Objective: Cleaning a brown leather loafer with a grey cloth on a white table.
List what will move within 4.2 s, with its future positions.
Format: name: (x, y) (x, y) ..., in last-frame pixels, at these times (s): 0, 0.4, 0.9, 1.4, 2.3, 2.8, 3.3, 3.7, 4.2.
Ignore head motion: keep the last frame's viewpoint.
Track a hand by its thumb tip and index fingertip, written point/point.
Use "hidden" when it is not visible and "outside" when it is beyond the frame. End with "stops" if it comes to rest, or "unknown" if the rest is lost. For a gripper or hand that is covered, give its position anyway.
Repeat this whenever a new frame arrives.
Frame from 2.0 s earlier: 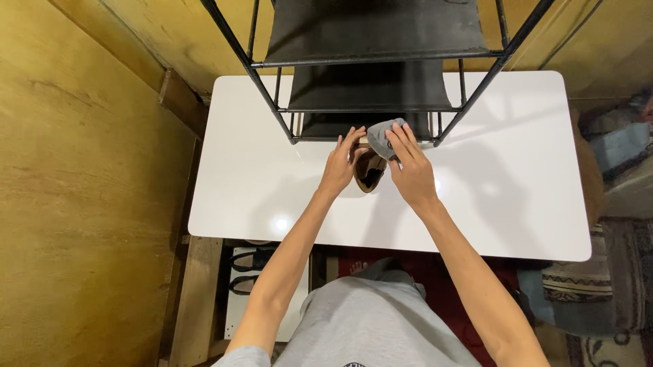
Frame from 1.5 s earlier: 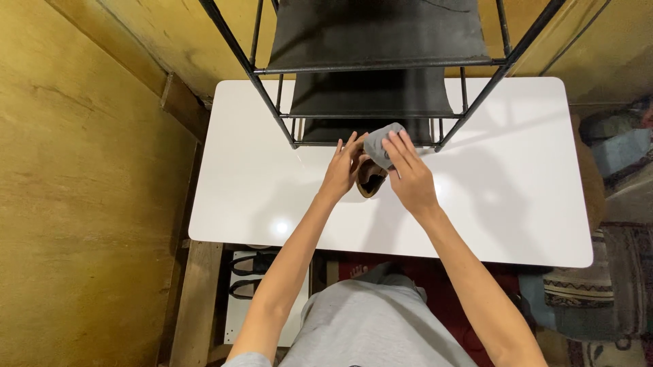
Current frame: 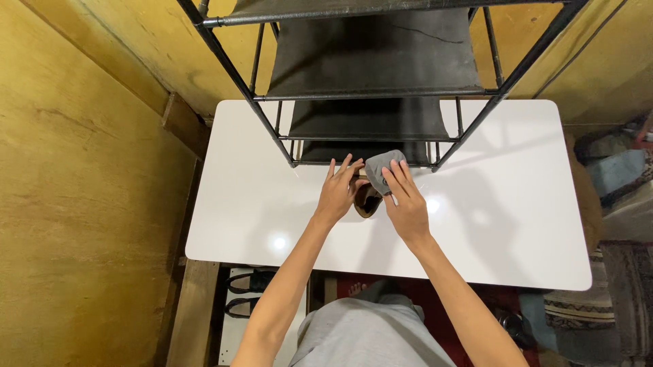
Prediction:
brown leather loafer: (366, 195) (372, 201) (378, 202) (382, 203) (381, 208) (379, 209) (382, 205) stops
grey cloth: (384, 170) (393, 169) (395, 176) (414, 182) (400, 186) (395, 186) (407, 182) stops
left hand: (361, 180)/(361, 164) (368, 176)/(370, 157) (380, 187)/(375, 166) (384, 190)/(380, 174) (376, 192)/(380, 169) stops
right hand: (386, 192)/(383, 170) (396, 191)/(393, 168) (396, 198)/(395, 176) (409, 200)/(417, 176) (401, 205)/(400, 185) (404, 204)/(394, 186) (409, 200)/(411, 178) (408, 202)/(409, 180) (406, 205)/(406, 183)

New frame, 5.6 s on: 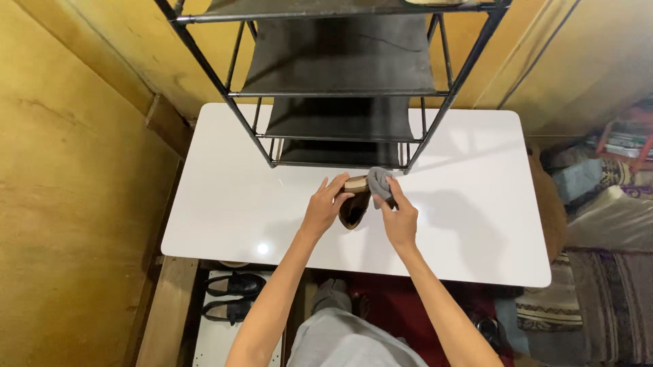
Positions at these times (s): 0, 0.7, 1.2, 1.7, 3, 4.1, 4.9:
grey cloth: (381, 185) (379, 179) (360, 181) (386, 178) (374, 184) (370, 180) (367, 182)
right hand: (374, 198)/(385, 176) (375, 195)/(381, 173) (365, 207)/(351, 192) (382, 191)/(389, 173) (378, 207)/(371, 188) (378, 199)/(372, 180) (373, 202)/(361, 188)

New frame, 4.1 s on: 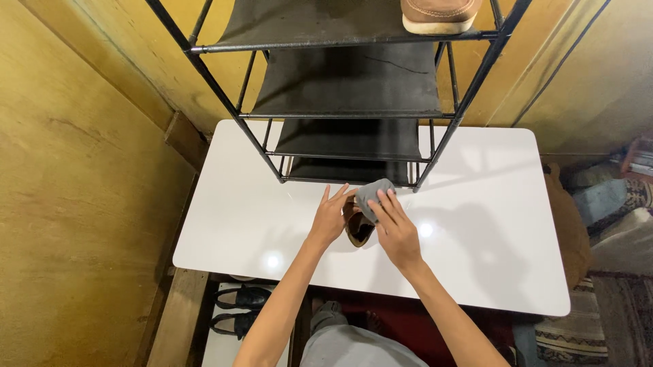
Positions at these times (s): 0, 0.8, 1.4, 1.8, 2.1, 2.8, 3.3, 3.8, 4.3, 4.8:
brown leather loafer: (357, 220) (356, 223) (356, 224) (362, 217) (359, 219) (360, 217) (362, 221) (378, 221) stops
grey cloth: (373, 198) (370, 199) (368, 201) (387, 192) (377, 197) (383, 191) (378, 193) (396, 202) (396, 201) (391, 199)
left hand: (351, 207)/(357, 191) (350, 210)/(355, 190) (348, 213)/(358, 190) (353, 207)/(356, 192) (349, 208)/(355, 191) (357, 207)/(354, 197) (356, 204)/(357, 189) (371, 208)/(375, 192) (364, 210)/(376, 191) (375, 209)/(378, 190)
right hand: (381, 217)/(374, 198) (376, 220)/(363, 206) (377, 222)/(365, 207) (385, 209)/(390, 188) (378, 215)/(381, 194) (379, 208)/(386, 187) (379, 215)/(374, 197) (398, 226)/(394, 206) (398, 223)/(389, 207) (399, 225)/(381, 208)

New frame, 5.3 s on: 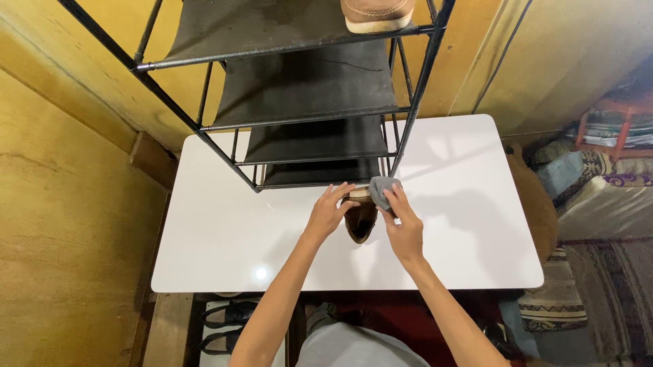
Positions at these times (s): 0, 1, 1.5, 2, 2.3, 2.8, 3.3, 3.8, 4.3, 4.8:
grey cloth: (384, 192) (368, 197) (382, 194) (375, 197) (372, 201) (363, 201) (385, 194) (361, 199) (376, 194) (377, 189)
right hand: (383, 210)/(387, 189) (374, 217)/(366, 201) (381, 211)/(384, 192) (379, 220)/(375, 196) (376, 226)/(369, 207) (369, 221)/(358, 208) (382, 212)/(388, 191) (369, 217)/(357, 207) (372, 214)/(377, 192) (371, 207)/(379, 185)

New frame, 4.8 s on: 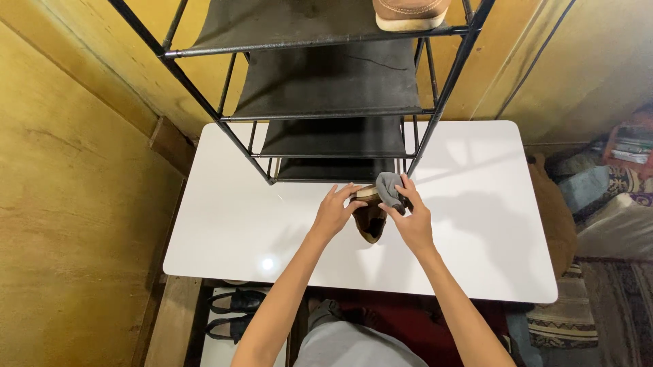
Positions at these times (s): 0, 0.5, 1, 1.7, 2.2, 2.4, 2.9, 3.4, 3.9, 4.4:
grey cloth: (390, 190) (382, 197) (396, 191) (388, 186) (388, 188) (373, 189) (380, 185) (385, 184) (378, 185) (377, 185)
right hand: (382, 207)/(392, 186) (370, 198)/(377, 189) (392, 186)/(396, 179) (378, 187)/(383, 176) (380, 188)/(385, 177) (357, 205)/(357, 194) (373, 188)/(379, 177) (380, 183)/(384, 173) (363, 199)/(366, 188) (369, 197)/(371, 183)

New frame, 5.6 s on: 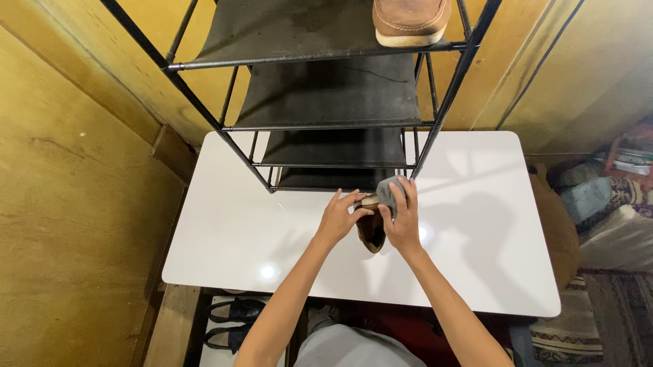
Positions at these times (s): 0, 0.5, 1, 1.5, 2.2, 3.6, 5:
right hand: (377, 206)/(388, 186) (366, 213)/(368, 199) (378, 204)/(383, 190) (389, 194)/(393, 180) (395, 193)/(400, 180) (373, 213)/(377, 198) (371, 212)/(374, 197)

